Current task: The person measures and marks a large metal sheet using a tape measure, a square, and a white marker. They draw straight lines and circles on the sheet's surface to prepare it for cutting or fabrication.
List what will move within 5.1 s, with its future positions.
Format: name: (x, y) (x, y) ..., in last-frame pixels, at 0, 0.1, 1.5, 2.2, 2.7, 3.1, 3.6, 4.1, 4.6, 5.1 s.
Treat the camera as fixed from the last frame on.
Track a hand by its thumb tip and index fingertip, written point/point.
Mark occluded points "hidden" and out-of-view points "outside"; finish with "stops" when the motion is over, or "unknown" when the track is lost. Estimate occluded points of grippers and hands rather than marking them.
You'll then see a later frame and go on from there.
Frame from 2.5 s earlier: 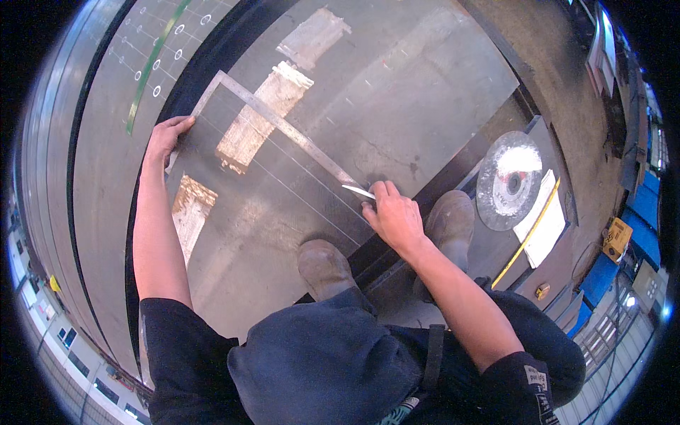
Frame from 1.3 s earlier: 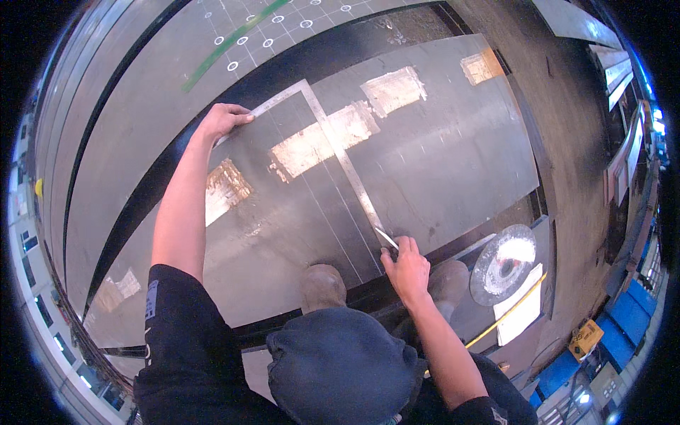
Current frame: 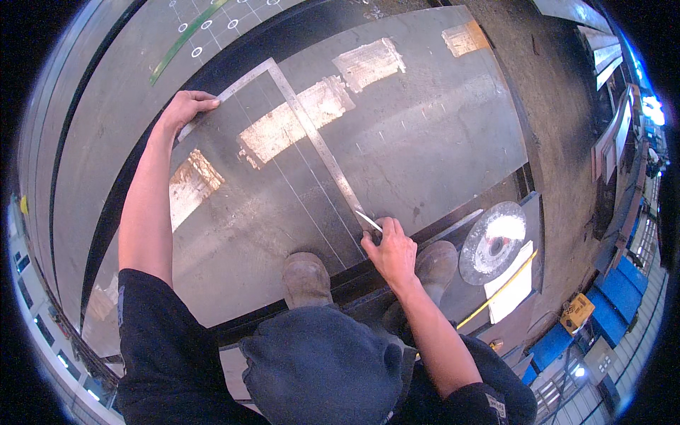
steel L-shaped square: (302, 117) (302, 117) (299, 109) (307, 121) (320, 114) (323, 110) (325, 110) (324, 110) (322, 108) (297, 65)
white chalk marker stick: (370, 221) (369, 223) hidden hidden (384, 204) (381, 202) (382, 201) (380, 198) (360, 111) (310, 60)
left hand: (216, 104)/(215, 100) (217, 104)/(216, 101) (219, 105)/(217, 101) (217, 103)/(216, 99) (228, 93)/(228, 90) (232, 89)/(233, 88) (233, 87)/(232, 88) (232, 87)/(231, 88) (234, 90)/(232, 88) (236, 91)/(234, 89)
right hand: (368, 237)/(382, 226) (369, 236)/(382, 226) (314, 127)/(322, 118) (399, 276)/(403, 268) (386, 222)/(402, 211) (382, 217)/(398, 209) (382, 216)/(396, 208) (383, 215)/(397, 206) (364, 128)/(371, 122) (325, 74)/(326, 70)

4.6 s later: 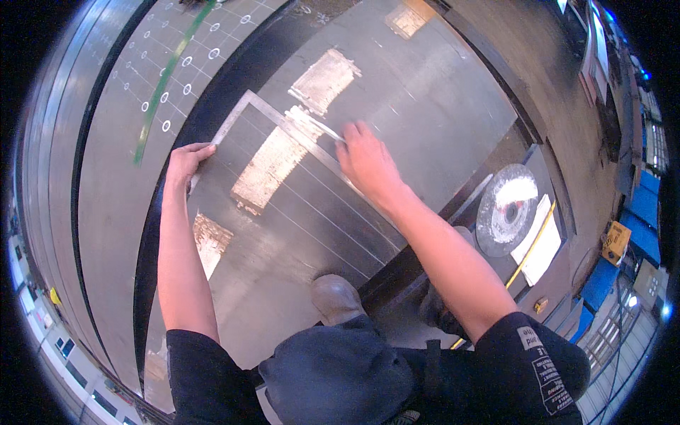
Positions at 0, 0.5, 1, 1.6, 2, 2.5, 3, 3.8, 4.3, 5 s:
steel L-shaped square: (297, 135) (258, 105) (298, 136) (304, 145) (311, 125) (315, 125) (313, 124) (314, 124) (313, 123) (270, 87)
white chalk marker stick: (328, 131) (264, 101) (360, 185) (417, 220) (395, 182) (393, 187) (394, 187) (396, 187) (404, 177) (281, 80)
left hand: (210, 150)/(209, 147) (212, 150)/(210, 147) (212, 149)/(210, 145) (207, 149)/(205, 146) (217, 132)/(215, 131) (217, 130)/(215, 131) (216, 130)/(215, 132) (216, 130)/(216, 132) (218, 131)/(214, 132) (224, 133)/(220, 131)
right hand: (338, 146)/(343, 137) (282, 109)/(282, 103) (376, 203)/(377, 193) (430, 234)/(433, 224) (401, 202)/(413, 191) (400, 204)/(409, 193) (399, 204)/(410, 194) (399, 203)/(411, 194) (406, 191)/(414, 180) (298, 90)/(297, 84)

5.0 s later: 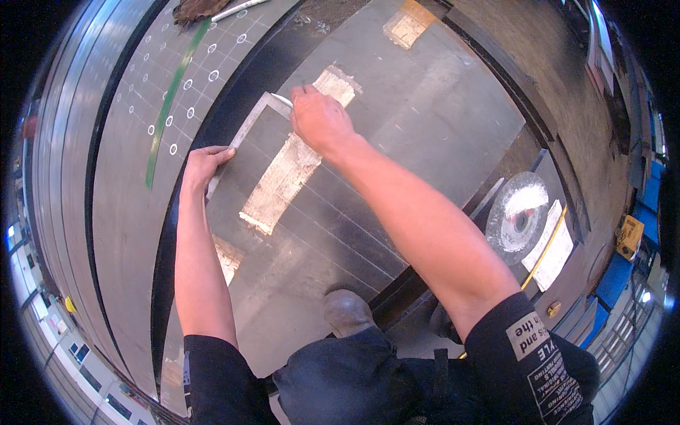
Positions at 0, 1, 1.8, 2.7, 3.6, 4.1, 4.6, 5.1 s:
steel L-shaped square: (275, 104) (325, 141) (343, 75) (229, 131) (329, 127) (339, 129) stops
white chalk marker stick: (284, 100) (440, 233) (589, 234) (484, 236) (448, 213) stops
left hand: (233, 153)/(229, 150) (230, 150)/(229, 147) (92, 137)/(106, 118) (32, 214)/(51, 211) (228, 132)/(228, 131) (240, 134)/(242, 132) stops
right hand: (301, 109)/(300, 102) (455, 244)/(454, 236) (600, 250)/(608, 222) (476, 264)/(469, 246) (443, 229)/(452, 216) (441, 225)/(453, 217) stops

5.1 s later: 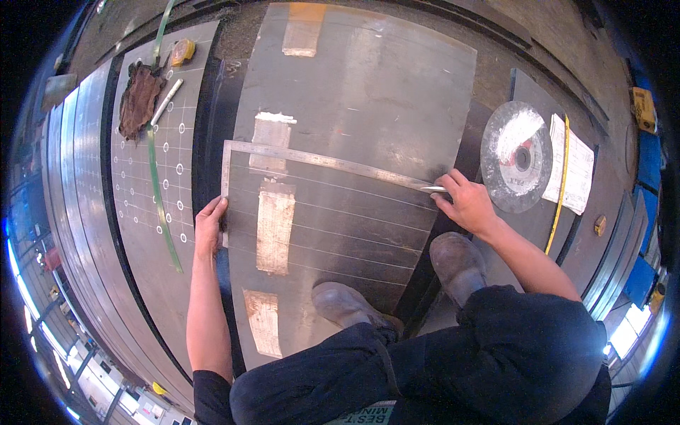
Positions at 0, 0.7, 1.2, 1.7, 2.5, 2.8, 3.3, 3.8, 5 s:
steel L-shaped square: (301, 156) (300, 158) (301, 159) (295, 157) (267, 146) (294, 151) (304, 157) (309, 151) (304, 137)
white chalk marker stick: (433, 189) (432, 190) (433, 190) (367, 165) (261, 144) (330, 158) (447, 189) (431, 181) (417, 165)
left hand: (225, 201)/(228, 196) (224, 202)/(227, 197) (224, 203)/(225, 198) (226, 202)/(226, 201) (231, 199)/(231, 197) (231, 199)/(231, 196) (228, 199)/(228, 198) (224, 193)/(225, 191) (224, 182)/(224, 181)
right hand: (437, 198)/(442, 186) (437, 199)/(441, 186) (436, 199)/(442, 186) (391, 164)/(388, 154) (279, 148)/(279, 140) (356, 170)/(354, 160) (476, 207)/(467, 195) (451, 183)/(451, 172) (434, 173)/(439, 159)

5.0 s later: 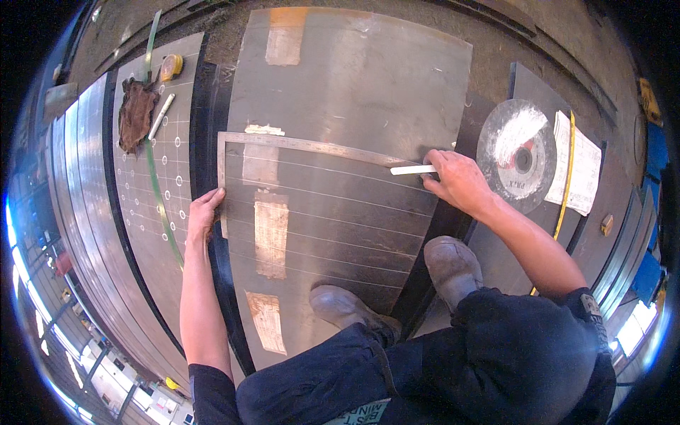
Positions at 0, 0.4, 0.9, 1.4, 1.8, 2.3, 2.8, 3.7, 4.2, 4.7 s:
steel L-shaped square: (297, 145) (296, 142) (289, 135) (245, 131) (291, 134) (305, 139) (309, 144) (294, 130) stops
white chalk marker stick: (412, 170) (407, 162) (266, 118) (234, 129) (290, 135) (423, 165) (438, 165) (417, 150) stops
right hand: (429, 178)/(435, 163) (422, 171)/(428, 158) (287, 119)/(286, 110) (250, 129)/(248, 124) (318, 141)/(312, 135) (450, 179)/(444, 169) (456, 178)/(460, 159) (425, 160)/(433, 145) stops

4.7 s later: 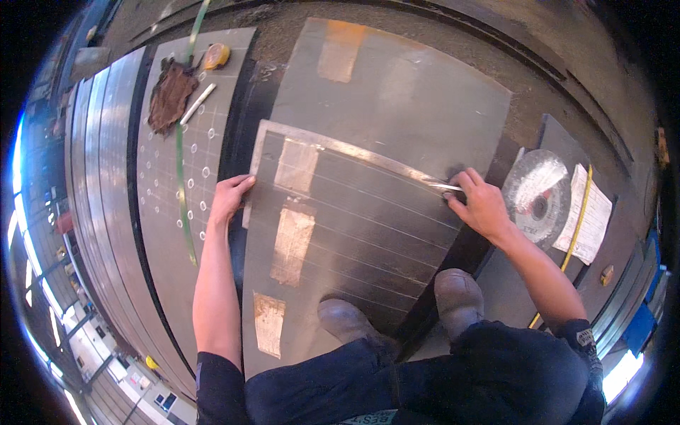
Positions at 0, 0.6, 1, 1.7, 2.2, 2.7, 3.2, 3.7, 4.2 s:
steel L-shaped square: (329, 142) (339, 138) (340, 137) (340, 137) (341, 138) (338, 136) (337, 134) (289, 118) (299, 120)
white chalk marker stick: (447, 187) (447, 177) (446, 176) (446, 176) (447, 178) (445, 174) (404, 133) (281, 108) (296, 117)
right hand: (451, 197)/(459, 185) (453, 189)/(461, 176) (453, 188)/(462, 175) (451, 189)/(462, 172) (452, 188)/(462, 174) (453, 185)/(460, 169) (423, 149)/(421, 138) (302, 112)/(303, 104) (318, 123)/(316, 117)

